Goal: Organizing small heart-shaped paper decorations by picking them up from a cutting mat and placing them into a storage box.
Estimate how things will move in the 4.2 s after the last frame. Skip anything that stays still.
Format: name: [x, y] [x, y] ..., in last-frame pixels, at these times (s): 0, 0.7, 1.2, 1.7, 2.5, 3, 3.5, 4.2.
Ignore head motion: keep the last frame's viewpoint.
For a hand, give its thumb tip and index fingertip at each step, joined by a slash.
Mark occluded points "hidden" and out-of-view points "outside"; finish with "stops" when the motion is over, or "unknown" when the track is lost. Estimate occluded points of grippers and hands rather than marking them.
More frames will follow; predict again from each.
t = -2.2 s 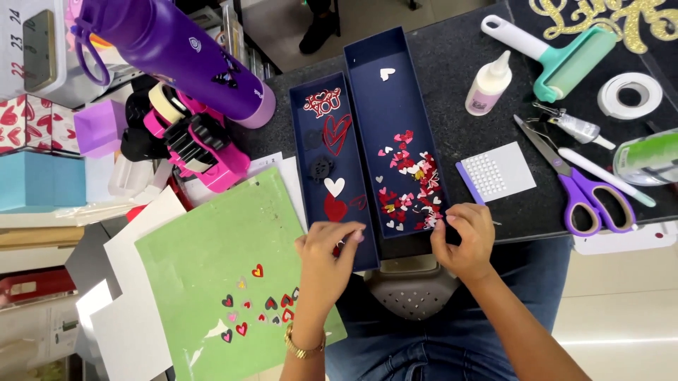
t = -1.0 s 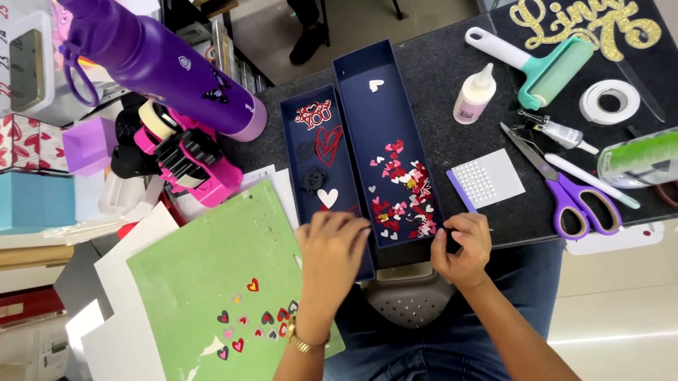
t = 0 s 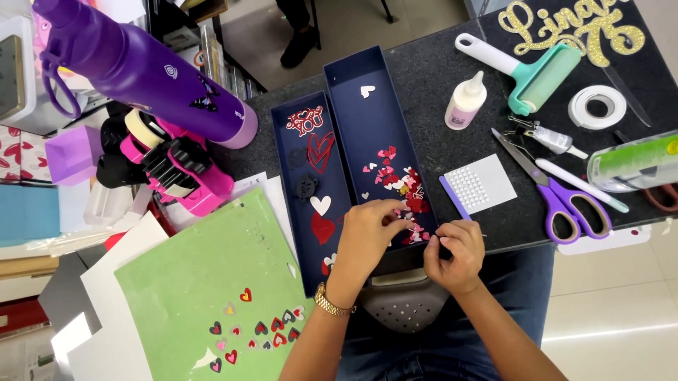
left hand: [408, 223]/[406, 210] [340, 273]/[346, 265] [408, 215]/[403, 204] [413, 213]/[410, 208] [333, 276]/[340, 262] [378, 347]/[374, 325] [355, 343]/[354, 327] [367, 267]/[369, 250]
right hand: [436, 233]/[442, 242] [435, 235]/[439, 242] [435, 233]/[438, 239] [433, 234]/[435, 239] [436, 236]/[437, 235] [366, 118]/[354, 96] [381, 129]/[365, 122] [390, 217]/[394, 188]

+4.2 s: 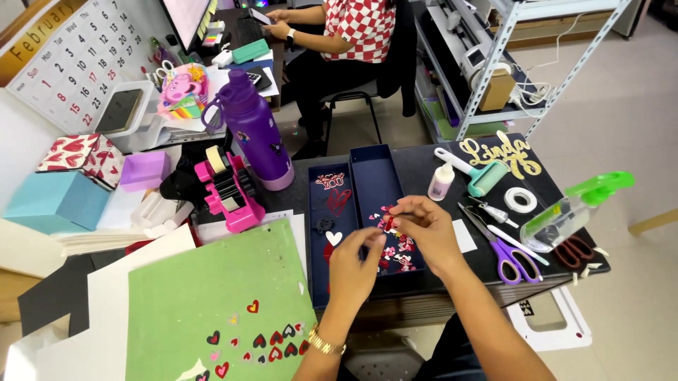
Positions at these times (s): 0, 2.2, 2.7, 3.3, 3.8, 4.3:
pile of tiny red and pink paper hearts: [395, 243] [398, 245] [392, 257] [395, 260] [389, 265] [391, 266]
left hand: [382, 239]/[382, 234] [342, 289]/[337, 291] [384, 288]/[377, 269] [378, 282]/[378, 274] [378, 278]/[377, 275] [380, 271]/[377, 269]
right hand: [394, 222]/[399, 203] [400, 266]/[386, 260] [383, 221]/[367, 203] [391, 228]/[376, 209] [408, 247]/[391, 241] [421, 267]/[408, 265]

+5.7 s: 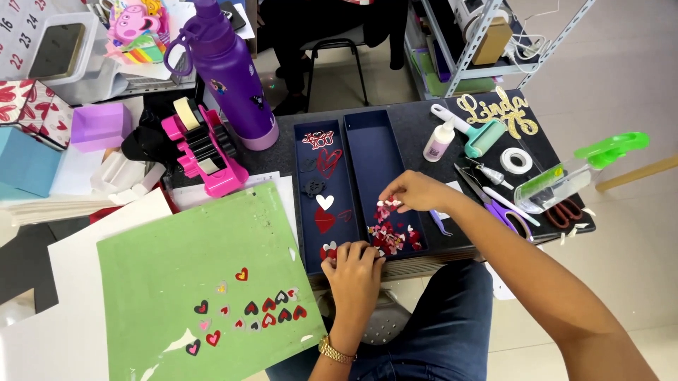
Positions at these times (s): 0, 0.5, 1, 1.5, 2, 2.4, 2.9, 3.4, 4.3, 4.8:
small white paper heart: hidden hidden hidden [390, 221] [363, 220] [340, 219] [342, 238] [343, 257] stops
pile of tiny red and pink paper hearts: [390, 233] [390, 233] [390, 233] [390, 233] [398, 235] [391, 233] [379, 243] [394, 240] stops
left hand: [378, 258]/[375, 256] [376, 259]/[373, 250] [370, 258]/[370, 255] [388, 224]/[388, 222] [385, 224]/[385, 225] [334, 225]/[334, 226] [340, 255]/[334, 252] [328, 261]/[326, 258] [208, 343]/[204, 330] [241, 282]/[229, 272]
right hand: [395, 194]/[379, 202] [399, 202]/[383, 196] [390, 218]/[390, 215] [397, 221]/[391, 220] [391, 232]/[384, 221] [393, 223]/[388, 212] [389, 242]/[387, 243] [391, 217]/[384, 213] [398, 227]/[392, 221] [424, 225]/[422, 215]

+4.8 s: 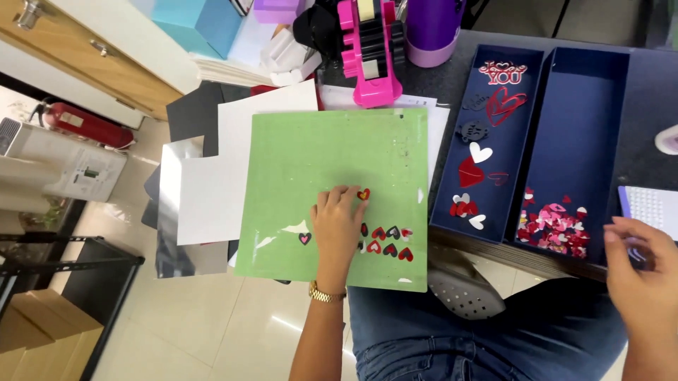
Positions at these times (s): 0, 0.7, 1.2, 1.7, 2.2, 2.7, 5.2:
black paper cutout: [471, 132] [471, 132] [471, 132] [485, 131] [490, 132] [490, 132] hidden
left hand: [363, 203]/[356, 189] [439, 188]/[434, 172] [492, 159]/[479, 160] [475, 135]/[479, 142] [485, 163]/[486, 167] [487, 188]/[479, 160] unknown
right hand: [614, 233]/[619, 219] outside/[677, 232] outside/[665, 231] [675, 237]/[665, 233] [676, 237]/[667, 235] [675, 239]/[664, 239] outside/[659, 241]

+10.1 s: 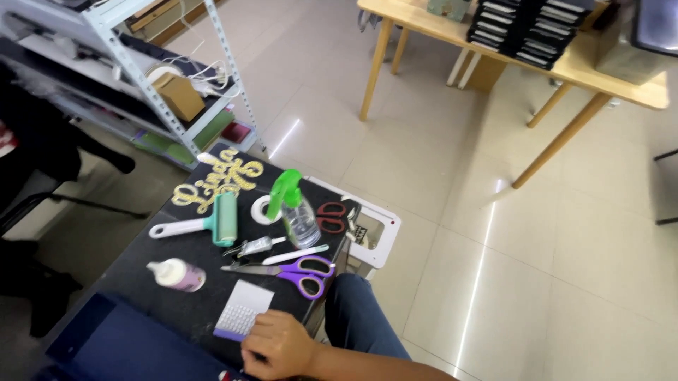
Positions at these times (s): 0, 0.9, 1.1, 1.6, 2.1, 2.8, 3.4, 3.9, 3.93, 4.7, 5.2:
right hand: [242, 345]/[251, 351] [241, 359]/[243, 363] stops

